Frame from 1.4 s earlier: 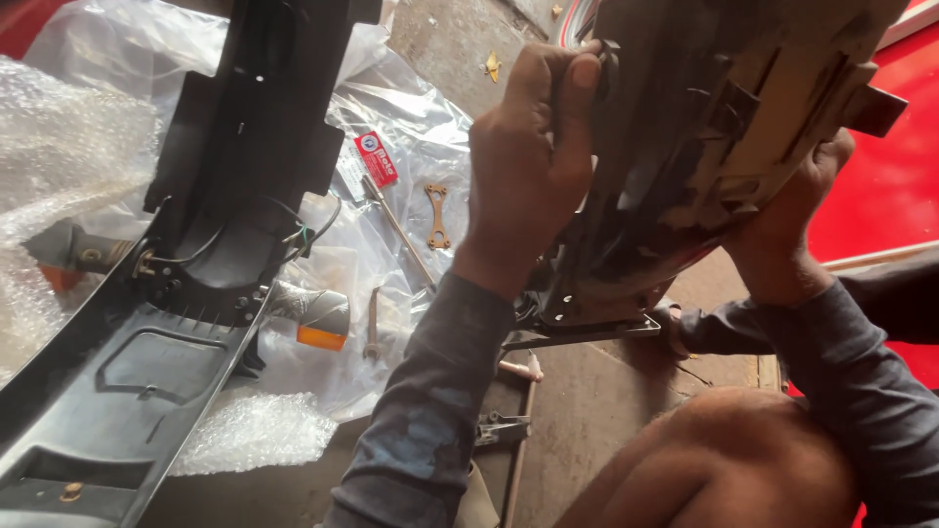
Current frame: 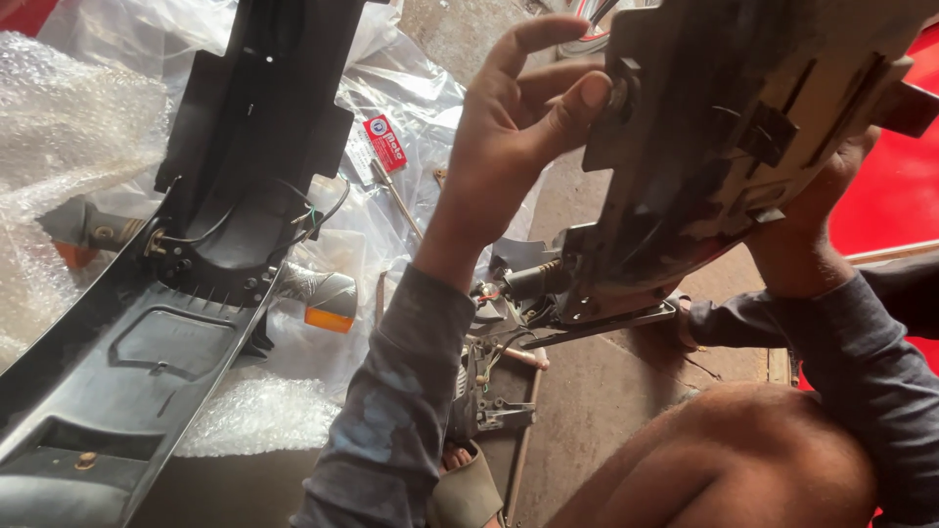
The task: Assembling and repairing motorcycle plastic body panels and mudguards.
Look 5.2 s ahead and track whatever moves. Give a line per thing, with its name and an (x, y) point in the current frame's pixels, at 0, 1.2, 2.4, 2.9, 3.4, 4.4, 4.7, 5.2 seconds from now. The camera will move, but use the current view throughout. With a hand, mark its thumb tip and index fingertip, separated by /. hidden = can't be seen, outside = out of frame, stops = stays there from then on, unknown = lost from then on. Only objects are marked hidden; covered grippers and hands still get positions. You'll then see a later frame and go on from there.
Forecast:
dusty old mudguard: (734, 125) (715, 124) (657, 159) (631, 174) (557, 105) (663, 15) (675, 22) outside
small black rubber grommet: (622, 91) (610, 119) hidden hidden hidden hidden hidden hidden
left hand: (591, 92)/(590, 38) (593, 134)/(635, 80) (532, 207)/(559, 179) (525, 224)/(541, 166) (525, 190)/(510, 148) (579, 126)/(542, 145) (582, 117)/(540, 42) (602, 173)/(621, 118)
right hand: (828, 85)/(799, 58) (815, 95)/(813, 51) (704, 138)/(720, 138) unknown

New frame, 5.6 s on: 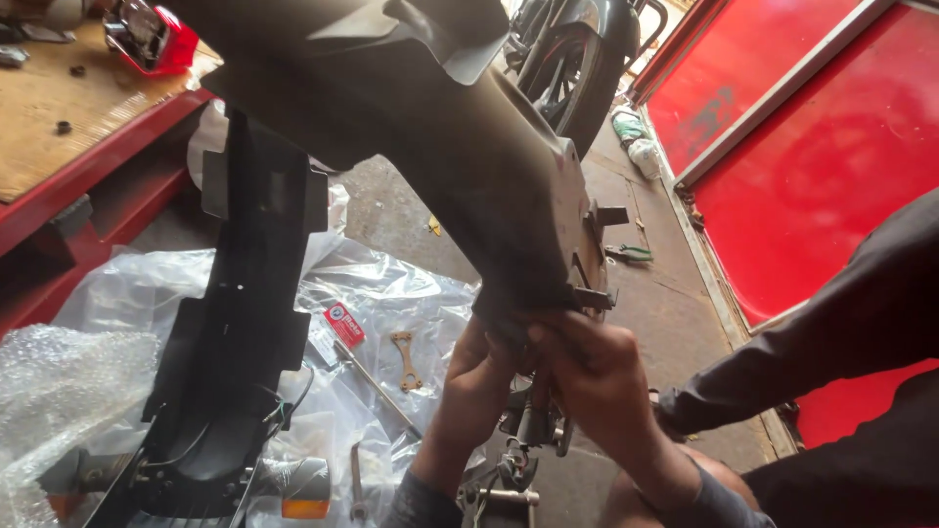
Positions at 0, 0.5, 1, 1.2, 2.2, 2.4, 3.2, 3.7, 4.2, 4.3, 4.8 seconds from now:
dusty old mudguard: (499, 198) (496, 188) (492, 185) (487, 189) (505, 172) (541, 165) (423, 210) (427, 232) (437, 257) stops
small black rubber grommet: hidden hidden hidden hidden hidden hidden (534, 319) (530, 323) (527, 336) (526, 336) (518, 336)
left hand: (502, 329)/(525, 303) (499, 327)/(528, 320) (516, 333)/(532, 302) (515, 334)/(520, 288) (516, 314)/(533, 291) (524, 307)/(543, 282) (526, 330)/(514, 271) (521, 338)/(494, 276) (526, 356)/(532, 320) (528, 359)/(530, 331) (498, 337)/(513, 308)
right hand: (535, 338)/(522, 326) (535, 329)/(522, 313) (544, 329)/(525, 320) (546, 324)/(532, 320) (555, 317)/(532, 302) (554, 320)/(553, 293) (552, 312)/(535, 302) (542, 328)/(519, 314) (545, 338)/(529, 324) (540, 336)/(525, 325) (519, 348)/(502, 312)

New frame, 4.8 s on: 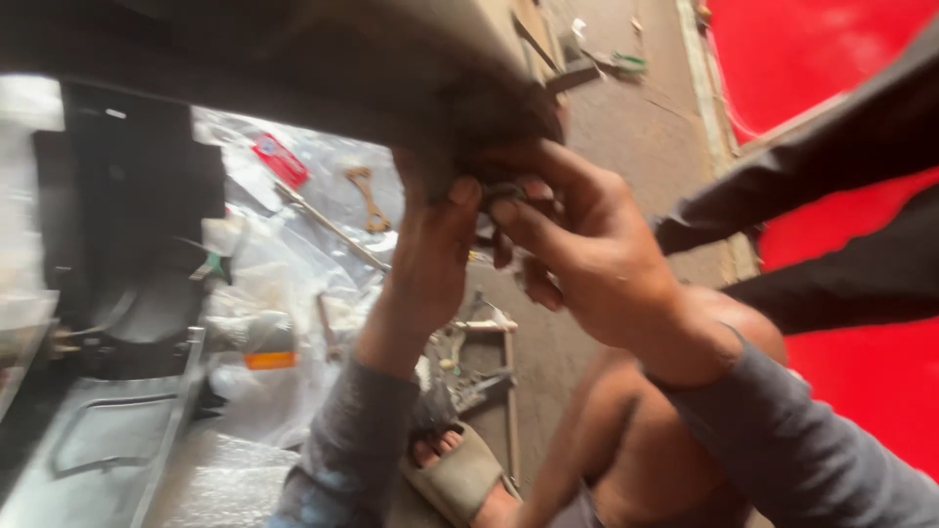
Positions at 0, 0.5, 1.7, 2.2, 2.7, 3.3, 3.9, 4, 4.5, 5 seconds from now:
dusty old mudguard: (367, 59) (347, 7) (359, 33) (382, 37) (436, 74) (551, 163) (386, 232) (396, 239) (397, 249) (411, 203)
left hand: (466, 192)/(489, 152) (429, 175)/(458, 133) (228, 102)/(284, 71) (221, 47)/(310, 35) (280, 9)/(340, 29) (390, 3)/outside (282, 199)/(279, 255) (303, 222)/(303, 276) (323, 247)/(307, 269) (459, 265)/(430, 218)
right hand: (502, 209)/(477, 156) (496, 227)/(471, 175) (559, 170)/(558, 105) (562, 142)/(551, 196) (525, 260)/(491, 175) (457, 169)/(445, 87) (487, 164)/(437, 176) (486, 186)/(443, 197) (461, 206)/(431, 220) (478, 233)/(468, 238)

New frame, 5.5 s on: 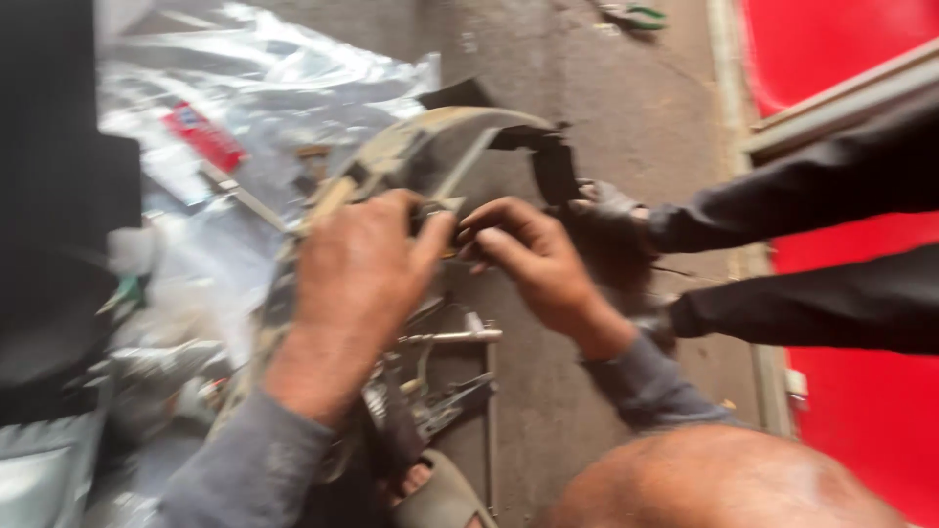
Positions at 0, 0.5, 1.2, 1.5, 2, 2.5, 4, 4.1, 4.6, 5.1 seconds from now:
dusty old mudguard: (396, 169) (374, 156) (385, 170) (397, 166) (408, 175) (369, 180) (363, 179) (359, 179) (300, 257) (323, 282)
left hand: (446, 220)/(421, 211) (425, 218)/(398, 226) (435, 203)/(408, 224) (425, 219)/(410, 212) (400, 190)/(407, 203) (389, 209)/(394, 191) (400, 195)/(392, 201) (403, 197)/(392, 204) (387, 196)/(379, 201) (404, 185)/(396, 189)
right hand: (483, 237)/(467, 227) (504, 292)/(496, 288) (509, 292)/(502, 289) (511, 299)/(506, 295) (504, 278)/(502, 264) (405, 243)/(395, 191) (424, 303)/(401, 298) (412, 298)/(395, 292) (428, 300)/(416, 293) (455, 262)/(447, 249)

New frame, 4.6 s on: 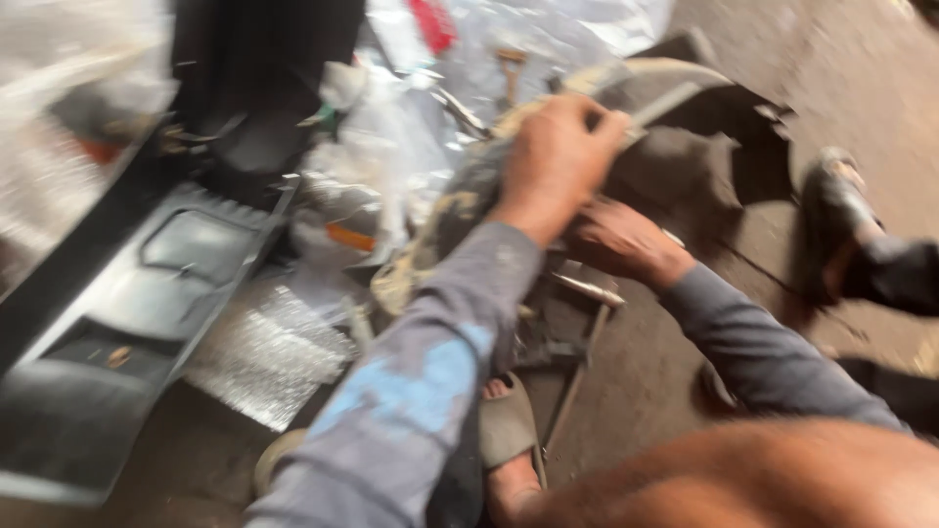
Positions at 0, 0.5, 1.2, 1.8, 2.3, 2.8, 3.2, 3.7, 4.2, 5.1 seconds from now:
dusty old mudguard: (506, 147) (519, 178) (531, 161) (572, 124) (569, 136) (578, 132) (554, 137) (546, 150) (547, 147) (535, 148)
left hand: (621, 113)/(601, 118) (651, 105)/(629, 110) (663, 148)/(624, 158) (640, 154)/(594, 153) (656, 142)/(611, 158) (646, 145)/(606, 162) (655, 147)/(598, 159) (641, 145)/(594, 159) (643, 147)/(598, 162) (631, 146)/(595, 157)
right hand: (576, 240)/(567, 229) (607, 217)/(604, 201) (626, 244)/(613, 220) outside unknown

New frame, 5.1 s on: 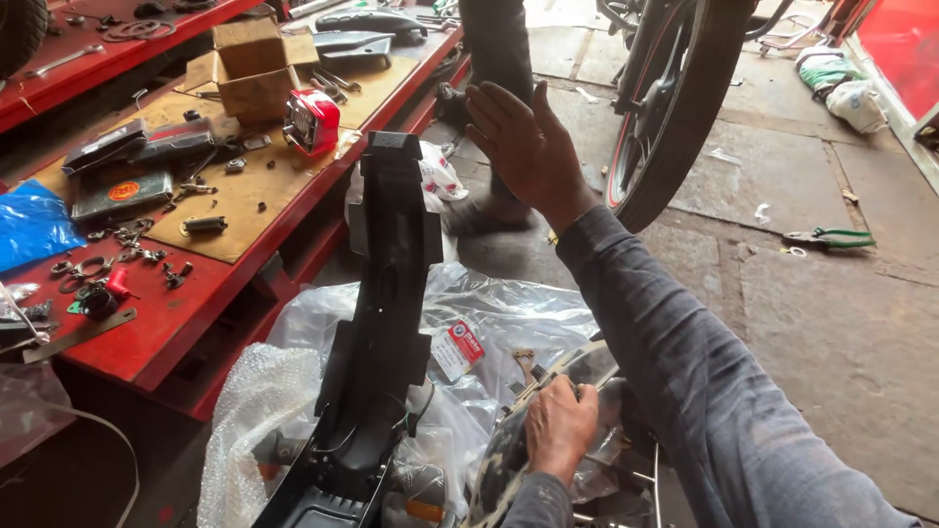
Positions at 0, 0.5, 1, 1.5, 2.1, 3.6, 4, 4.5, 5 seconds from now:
dusty old mudguard: (528, 403) (527, 405) (524, 399) (532, 397) (557, 359) (540, 367) (533, 369) stops
green-handled screwdriver: hidden hidden hidden (528, 130) (686, 370) (650, 369) (628, 371) (649, 364) (649, 393)
left hand: (585, 384)/(573, 397) (585, 381)/(572, 397) (586, 377)/(570, 391) (577, 356)/(578, 371) (574, 368)/(574, 367) (563, 371)/(565, 367) (560, 373)/(566, 363) (558, 375)/(564, 370) (556, 376)/(562, 371)
right hand: (549, 86)/(480, 83) (544, 93)/(480, 92) (519, 109)/(486, 115) (533, 96)/(522, 118) (681, 367)/(670, 362) (632, 359)/(623, 363) (601, 368)/(607, 365) (624, 352)/(622, 361) (624, 373)/(620, 381)

